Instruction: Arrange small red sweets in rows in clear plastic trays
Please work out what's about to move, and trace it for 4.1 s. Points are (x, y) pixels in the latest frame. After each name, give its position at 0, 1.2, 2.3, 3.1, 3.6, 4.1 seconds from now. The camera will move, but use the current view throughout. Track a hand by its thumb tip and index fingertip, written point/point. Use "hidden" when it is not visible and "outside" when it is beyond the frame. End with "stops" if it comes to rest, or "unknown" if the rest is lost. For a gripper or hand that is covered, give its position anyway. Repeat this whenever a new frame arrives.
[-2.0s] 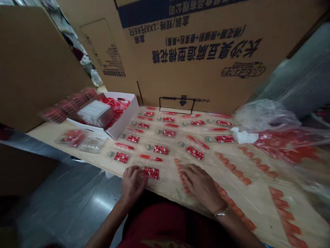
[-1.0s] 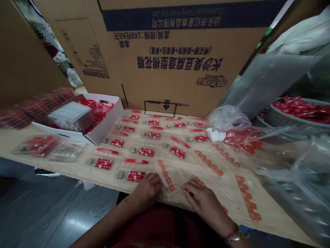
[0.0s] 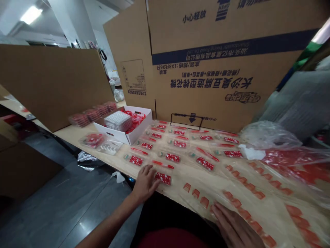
clear tray of red sweets: (199, 197) (175, 181) (178, 185) stops
clear tray with red sachet: (162, 176) (177, 191) (178, 196) stops
clear tray of red sweets: (249, 218) (249, 218) (210, 184) (171, 158) (172, 156) (173, 154)
left hand: (159, 180)/(158, 174) (165, 180)/(169, 174) (191, 175)/(198, 171) (160, 150)/(160, 145) (160, 149)/(162, 144) (162, 148)/(164, 143)
right hand: (222, 227)/(212, 212) (185, 182)/(182, 171) unknown

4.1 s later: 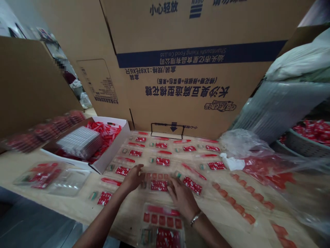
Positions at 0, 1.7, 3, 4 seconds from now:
right hand: (171, 187)/(167, 179) (164, 197)/(157, 170) (171, 194)/(167, 166) (165, 197)/(160, 182)

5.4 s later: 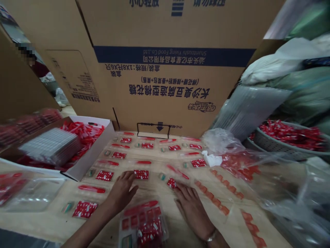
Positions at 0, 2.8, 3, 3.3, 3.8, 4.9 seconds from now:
clear compartment tray: hidden (198, 230) (201, 231) (208, 244) stops
handful of small red sweets: hidden hidden (261, 167) (217, 198) (204, 217) (193, 212)
left hand: (136, 186)/(140, 177) (178, 226)/(186, 233) (186, 236)/(191, 239) (201, 200)/(211, 207) (197, 206)/(203, 203) (204, 215)/(197, 207)

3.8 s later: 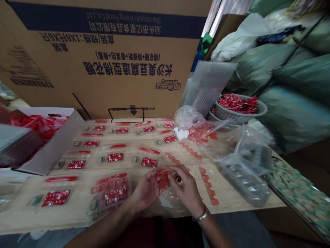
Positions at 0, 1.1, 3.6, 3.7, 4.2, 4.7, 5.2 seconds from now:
handful of small red sweets: (163, 178) (155, 177) hidden outside hidden (129, 229) (145, 218)
left hand: (159, 172)/(163, 168) (163, 177)/(159, 173) (67, 184)/(72, 187) outside unknown
right hand: (172, 175)/(167, 170) (163, 178)/(163, 178) unknown

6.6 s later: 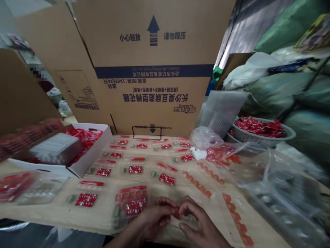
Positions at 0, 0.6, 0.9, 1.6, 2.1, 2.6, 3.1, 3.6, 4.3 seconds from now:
handful of small red sweets: (173, 214) (170, 223) (169, 217) (178, 207) (179, 210) (178, 215) (171, 223) stops
left hand: (177, 210)/(174, 207) (184, 215)/(181, 214) (174, 195)/(180, 209) (182, 210)/(179, 206) (183, 212)/(176, 208) (184, 212)/(177, 210) (182, 219)/(178, 216) stops
right hand: (182, 222)/(180, 217) (200, 218)/(200, 219) (197, 218)/(196, 219) (183, 211)/(181, 208) (182, 211)/(183, 210) (184, 218)/(181, 213) (192, 212)/(191, 211) (185, 215)/(182, 208) (186, 215)/(183, 209)

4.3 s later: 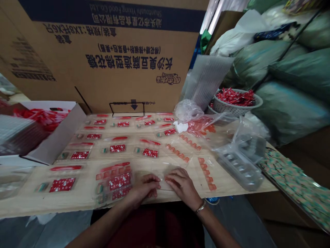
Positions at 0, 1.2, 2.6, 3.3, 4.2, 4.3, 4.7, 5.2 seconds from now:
clear compartment tray: (165, 177) (165, 177) (164, 178) (162, 182) (158, 180) (158, 179) (162, 178) (166, 193)
small red sweet: hidden hidden (205, 129) (159, 173) (153, 176) (153, 176) (152, 175) (153, 195)
left hand: (161, 185)/(160, 182) (161, 194)/(160, 190) (158, 180)/(162, 182) (159, 177)/(157, 170) (145, 188)/(150, 189) (145, 187)/(150, 189) (145, 189)/(149, 192) (152, 174)/(153, 172)
right hand: (167, 181)/(164, 177) (159, 194)/(160, 195) (203, 130)/(204, 132) (160, 178)/(158, 173) (154, 177)/(152, 181) (153, 176)/(153, 180) (175, 189)/(173, 189) (187, 203)/(181, 204)

